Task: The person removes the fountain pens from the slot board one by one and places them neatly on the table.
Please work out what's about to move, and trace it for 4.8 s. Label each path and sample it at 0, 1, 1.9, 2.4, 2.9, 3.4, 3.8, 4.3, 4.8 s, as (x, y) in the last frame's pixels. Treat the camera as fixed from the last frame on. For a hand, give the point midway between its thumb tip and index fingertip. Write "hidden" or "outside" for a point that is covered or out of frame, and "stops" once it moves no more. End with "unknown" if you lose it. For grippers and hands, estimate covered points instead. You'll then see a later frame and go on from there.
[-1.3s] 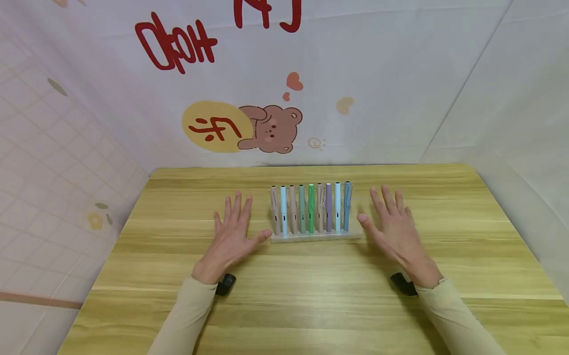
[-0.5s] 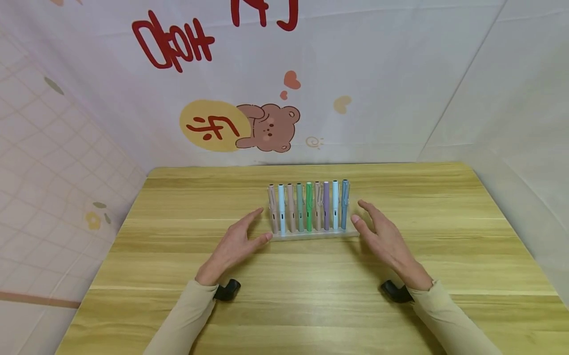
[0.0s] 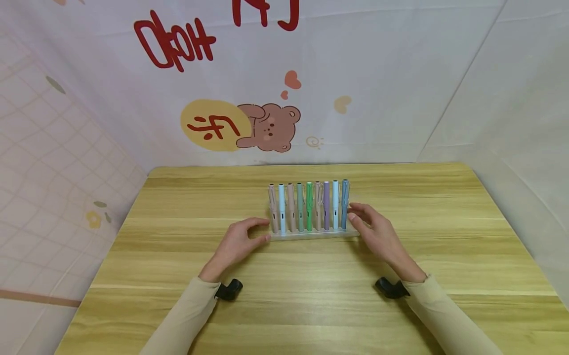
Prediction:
steel blue fountain pen: (345, 204) (345, 203) (361, 196) (372, 198) (377, 204) (373, 211) (372, 215) (369, 219) (367, 221)
right hand: (351, 210) (348, 212) (363, 204) (374, 207) (378, 212) (375, 217) (373, 219) (370, 222) (369, 227)

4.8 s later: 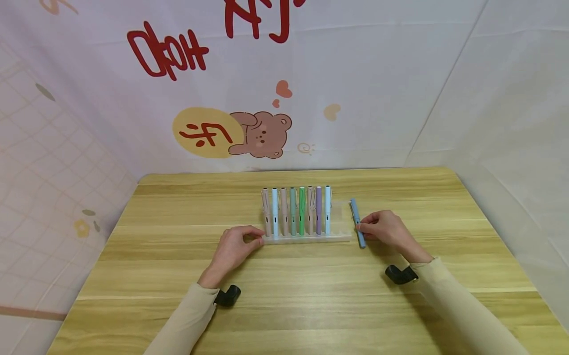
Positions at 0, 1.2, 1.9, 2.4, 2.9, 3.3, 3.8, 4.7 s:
right hand: (360, 230) (366, 229) (365, 222) (353, 224) (339, 224) (332, 221) stops

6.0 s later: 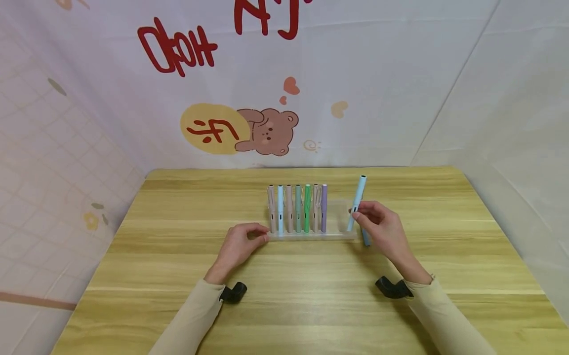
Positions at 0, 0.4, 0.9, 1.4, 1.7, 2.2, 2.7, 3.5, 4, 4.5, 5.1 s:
pale blue fountain pen: (357, 203) (368, 203) (371, 204) (374, 215) (373, 217) (373, 216) (372, 216) (375, 224) (373, 228) stops
right hand: (356, 212) (368, 213) (374, 216) (376, 222) (375, 225) (372, 225) (371, 226) (372, 228) (372, 226) (373, 216) (336, 218)

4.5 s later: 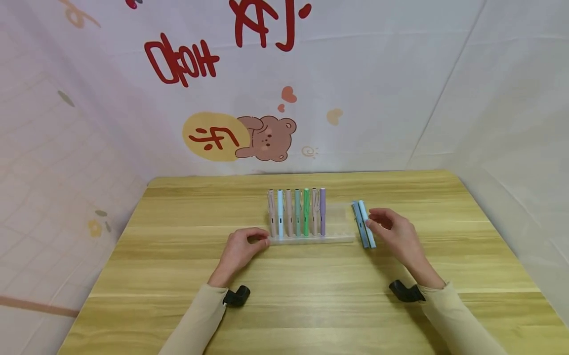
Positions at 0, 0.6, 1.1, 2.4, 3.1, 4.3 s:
purple fountain pen: (323, 212) (323, 212) (323, 212) (327, 206) (336, 204) (370, 206)
right hand: (370, 219) (334, 220) (324, 220) (326, 214) (336, 211) (372, 213)

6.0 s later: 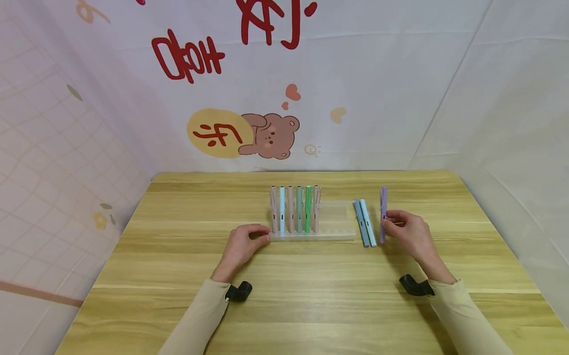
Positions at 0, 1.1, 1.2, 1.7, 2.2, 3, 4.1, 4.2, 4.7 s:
purple fountain pen: (383, 215) (376, 223) (376, 224) (375, 224) (374, 223) (373, 222) (367, 213) stops
right hand: (386, 218) (380, 227) (379, 227) (378, 227) (378, 227) (378, 226) (377, 218) (374, 218) (353, 219)

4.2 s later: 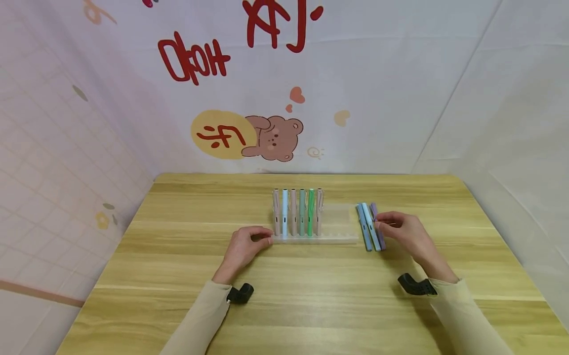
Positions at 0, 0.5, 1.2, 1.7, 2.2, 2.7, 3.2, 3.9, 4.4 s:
beige fountain pen: (319, 212) (319, 212) (319, 212) (319, 212) (319, 212) (319, 212) (324, 208) (334, 204) (344, 205)
right hand: (377, 222) (356, 223) (335, 224) (324, 220) (321, 220) (321, 221) (325, 215) (335, 210) (344, 212)

